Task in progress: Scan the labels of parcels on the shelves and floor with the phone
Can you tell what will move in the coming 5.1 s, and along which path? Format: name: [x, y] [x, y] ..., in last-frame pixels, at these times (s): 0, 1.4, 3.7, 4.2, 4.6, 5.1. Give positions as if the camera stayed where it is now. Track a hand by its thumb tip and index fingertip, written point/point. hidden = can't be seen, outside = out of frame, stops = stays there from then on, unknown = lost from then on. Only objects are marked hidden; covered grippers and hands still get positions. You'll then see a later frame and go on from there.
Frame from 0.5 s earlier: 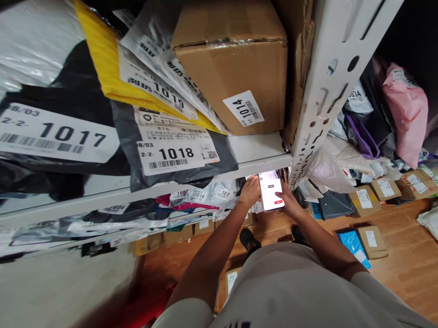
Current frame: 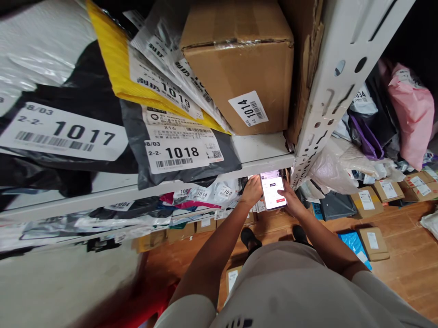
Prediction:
smartphone with lit screen: [272, 189] [272, 193] [278, 214] [296, 218] [296, 217] [309, 213]
right hand: [275, 193]/[273, 177] [269, 213]/[273, 185] [283, 242]/[279, 205] [299, 242]/[299, 209] [304, 238]/[296, 211] [321, 216]/[305, 207]

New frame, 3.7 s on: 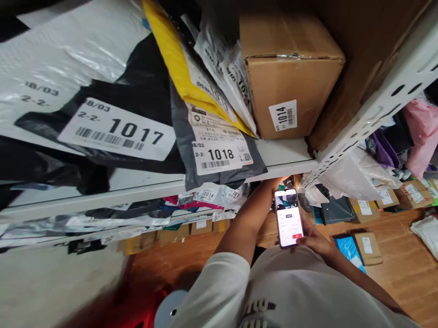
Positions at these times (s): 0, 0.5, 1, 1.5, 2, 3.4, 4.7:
smartphone with lit screen: [288, 217] [304, 221] [305, 220] [318, 217] [319, 217] outside outside
right hand: [295, 244]/[288, 208] [309, 245]/[306, 212] [313, 241]/[304, 214] [331, 220]/[314, 211] [327, 217]/[312, 211] outside outside

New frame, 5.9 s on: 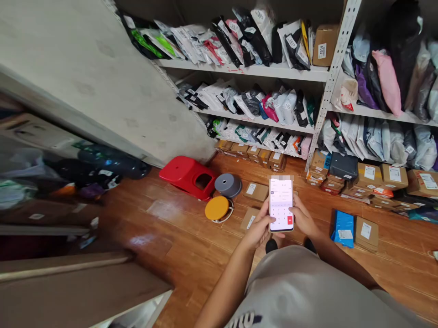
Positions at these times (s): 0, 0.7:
smartphone with lit screen: [281, 204] [258, 215]
left hand: [278, 219]/[272, 193] [247, 241]/[253, 200]
right hand: [288, 210]/[283, 195] [261, 224]/[260, 205]

